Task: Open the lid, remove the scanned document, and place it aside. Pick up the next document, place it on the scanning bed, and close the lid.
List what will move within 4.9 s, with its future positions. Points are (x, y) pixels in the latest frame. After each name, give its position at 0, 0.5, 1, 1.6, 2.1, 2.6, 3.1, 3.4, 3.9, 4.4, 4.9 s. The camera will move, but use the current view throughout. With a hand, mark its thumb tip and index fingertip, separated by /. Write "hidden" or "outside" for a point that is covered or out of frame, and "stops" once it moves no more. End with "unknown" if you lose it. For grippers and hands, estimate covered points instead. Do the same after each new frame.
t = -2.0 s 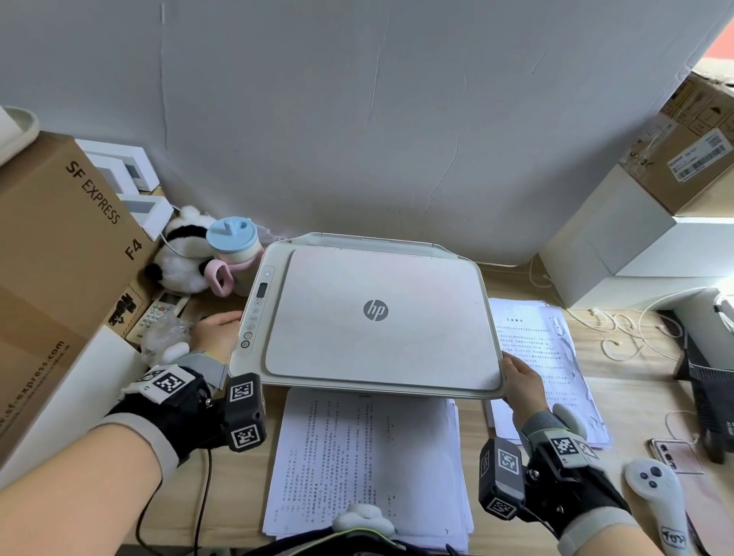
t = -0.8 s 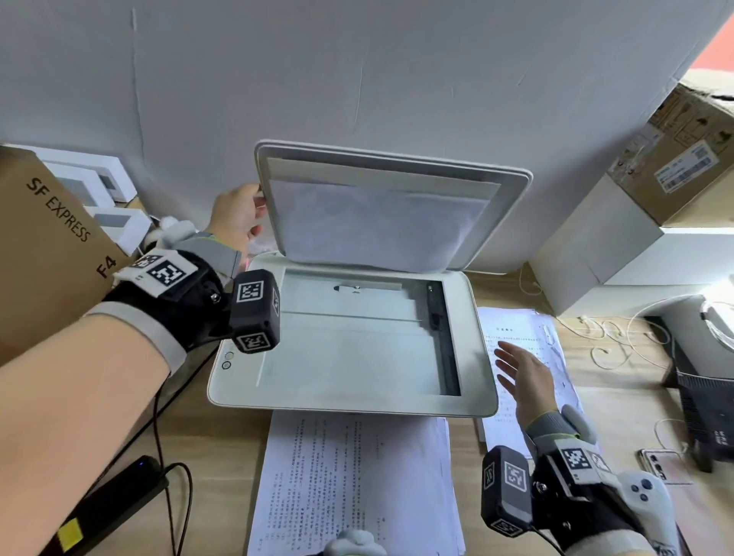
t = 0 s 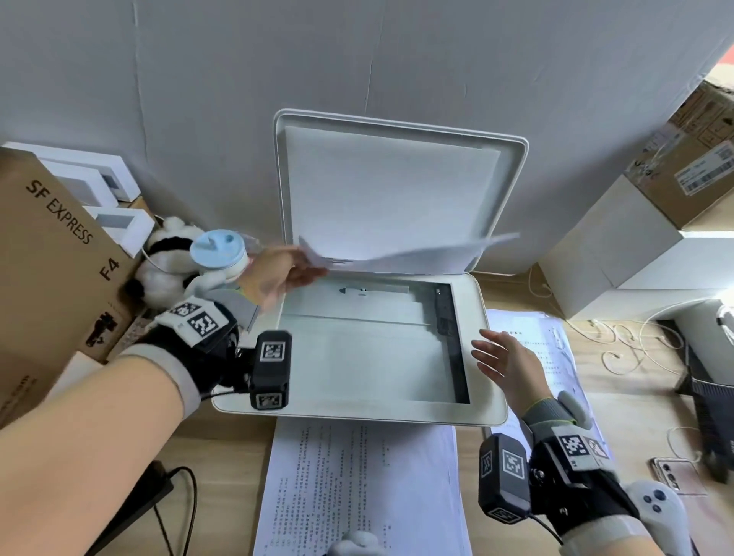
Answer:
printed sheet with small heading: (396, 254) (387, 369) (570, 374) (538, 389) stops
printed sheet with torn edges: (361, 491) (361, 491) (361, 491) (361, 491) (361, 491) (348, 492) (362, 511) (379, 449) (375, 348) (372, 333) (371, 334)
left hand: (309, 264)/(321, 262) (291, 327)/(308, 325) (321, 318)/(336, 314) (320, 338)/(331, 350) (304, 437)/(308, 459) (271, 475)/(266, 469) (278, 488)/(283, 482) (294, 427)/(307, 416) (285, 339)/(284, 333) (282, 327)/(266, 333) (286, 224)/(268, 192)
right hand: (500, 334)/(478, 332) (473, 374)/(467, 374) (569, 439)/(564, 435) (550, 457)/(542, 463) (480, 477)/(464, 475) (442, 480)/(439, 484) (455, 496)/(446, 491) (479, 449)/(471, 444) (463, 369)/(463, 371) (456, 354)/(467, 368) (482, 333)/(479, 348)

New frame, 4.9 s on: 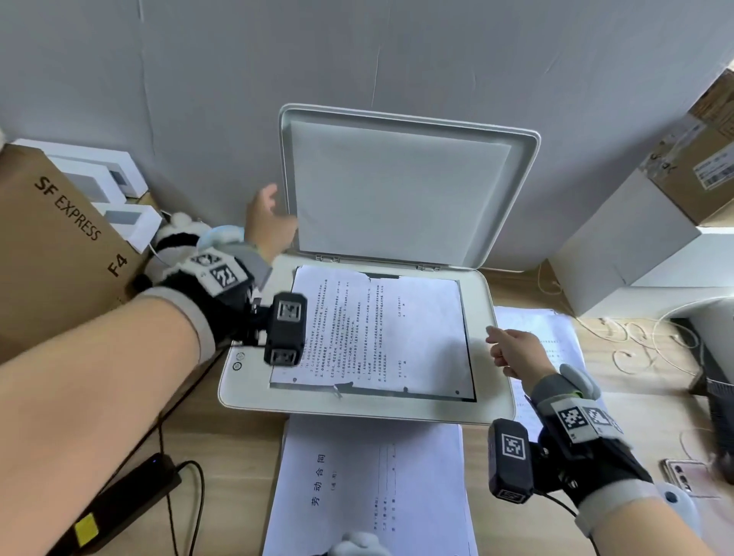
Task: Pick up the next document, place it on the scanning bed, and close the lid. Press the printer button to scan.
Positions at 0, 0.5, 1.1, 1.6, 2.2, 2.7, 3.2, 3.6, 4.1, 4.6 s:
white HP scanner lid: (401, 189) (402, 237) (377, 327) stops
left hand: (291, 220)/(274, 187) (250, 200)/(264, 211) (253, 306)/(259, 313) (252, 332)/(250, 341) (234, 330)/(246, 337) (233, 329)/(252, 329) (232, 336)/(242, 320) stops
right hand: (490, 331)/(487, 345) (545, 312)/(511, 319) (510, 364)/(495, 363) (517, 364)/(506, 362) (508, 368)/(499, 378) (497, 367)/(495, 363) (505, 383)/(491, 366) (509, 384)/(500, 366) (507, 383)/(499, 365) (509, 384)/(496, 371)

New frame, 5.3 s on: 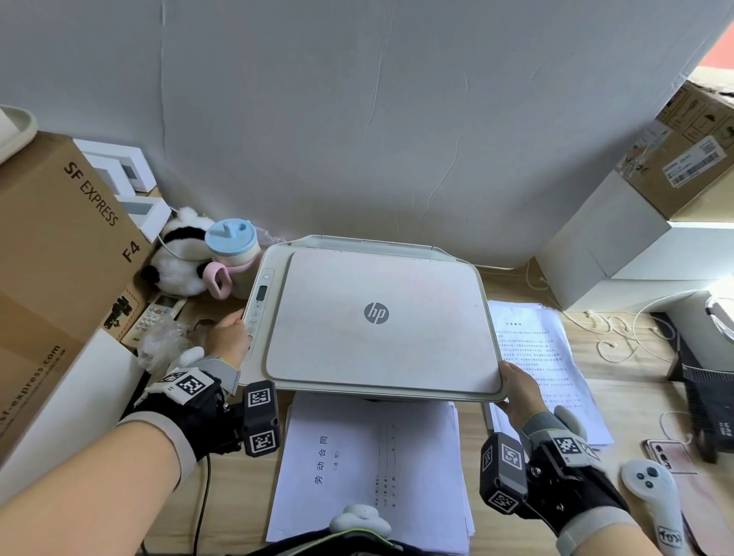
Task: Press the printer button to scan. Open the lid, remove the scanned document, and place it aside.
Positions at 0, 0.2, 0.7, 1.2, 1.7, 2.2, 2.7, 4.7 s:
white HP scanner lid: (376, 314) (376, 314) (385, 282) (400, 184) stops
printed sheet with torn edges: hidden hidden hidden (392, 205) (392, 205) (400, 214) (388, 311) (539, 356)
left hand: (236, 326)/(249, 308) (242, 320)/(257, 308) (271, 268)/(272, 265) (289, 159)/(305, 156) (318, 210)/(301, 196) (327, 241)/(332, 231) (310, 328)/(323, 332) (331, 312)/(344, 311)
right hand: (499, 369)/(494, 372) (498, 366)/(492, 365) (523, 357)/(499, 360) (527, 342)/(508, 337) (519, 337)/(502, 333) (523, 345)/(507, 339) (521, 315)/(473, 337) (553, 429)/(546, 432)

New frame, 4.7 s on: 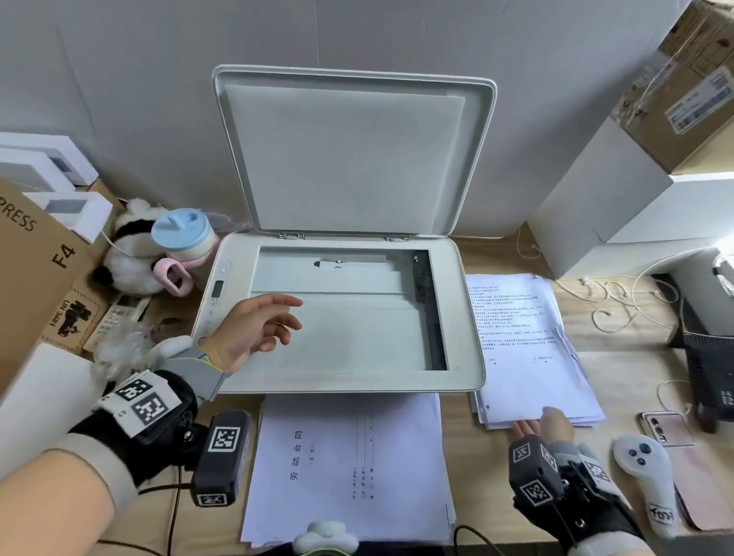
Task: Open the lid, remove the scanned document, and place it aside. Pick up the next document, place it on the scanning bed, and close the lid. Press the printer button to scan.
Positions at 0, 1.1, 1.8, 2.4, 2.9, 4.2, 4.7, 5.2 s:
white HP scanner lid: (353, 155) (353, 155) (353, 155) (353, 155) (353, 155) (357, 215) (344, 304) (344, 304)
contract cover sheet: (349, 461) (339, 469) (349, 453) (337, 320) (336, 305) (332, 308) hidden hidden
left hand: (286, 307)/(301, 305) (256, 450)/(252, 450) (268, 394)/(278, 396) (245, 304)/(247, 306) (253, 299)/(238, 306) (191, 183)/(204, 191) (215, 297)/(223, 305) (214, 318)/(208, 324)
right hand: (539, 412)/(534, 412) (437, 448)/(434, 454) (471, 425)/(467, 419) (440, 330)/(439, 328) (433, 313)/(436, 323) (514, 277)/(479, 287) (476, 327)/(467, 330) (479, 342)/(471, 344)

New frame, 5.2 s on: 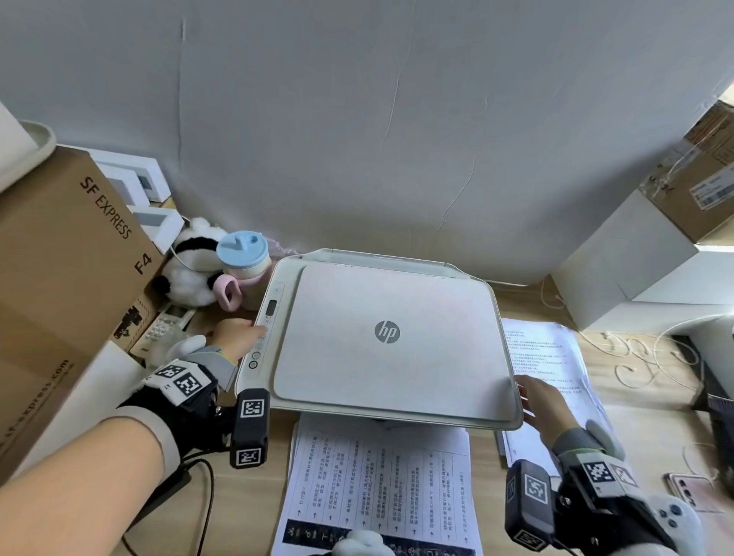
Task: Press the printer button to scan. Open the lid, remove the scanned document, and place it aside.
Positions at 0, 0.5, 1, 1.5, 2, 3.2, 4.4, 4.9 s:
white HP scanner lid: (388, 334) (388, 334) (388, 334) (388, 334) (388, 334) (388, 334) (396, 299) (412, 206)
left hand: (264, 334)/(259, 340) (258, 324)/(262, 339) (249, 328)/(253, 350) (247, 328)/(250, 353) (247, 328)/(250, 353) (247, 329)/(250, 354) (283, 276)/(284, 282) (305, 171)/(314, 178)
right hand: (515, 383)/(507, 384) (516, 382)/(509, 383) (518, 393)/(516, 400) (517, 390)/(506, 399) (518, 387)/(505, 396) (519, 387)/(508, 399) (528, 393)/(510, 393) (512, 388)/(507, 385)

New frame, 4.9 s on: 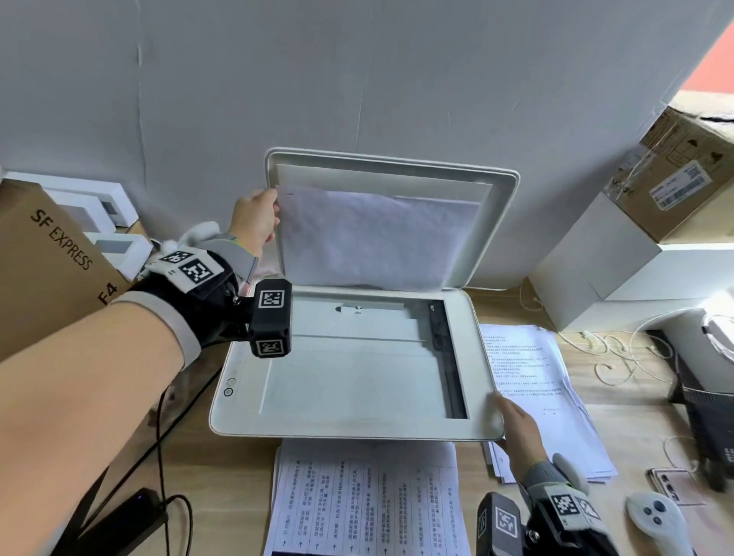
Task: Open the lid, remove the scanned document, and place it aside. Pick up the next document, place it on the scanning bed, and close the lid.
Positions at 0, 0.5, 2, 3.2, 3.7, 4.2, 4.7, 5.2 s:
contract cover sheet: (374, 238) (375, 236) (404, 258) (545, 360) (542, 393) (536, 399) stops
left hand: (272, 192)/(281, 198) (300, 244)/(275, 229) (321, 272)/(327, 262) (308, 335)/(320, 327) (304, 348)/(319, 343) (318, 445)/(328, 469) (270, 474)/(267, 479) (275, 500)/(272, 499)
right hand: (493, 397)/(488, 393) (492, 393)/(486, 392) (490, 286)/(473, 287) (562, 437)/(553, 424) (561, 457)/(559, 467) (534, 476)/(527, 469) (467, 496)/(453, 493) (463, 499)/(454, 499)

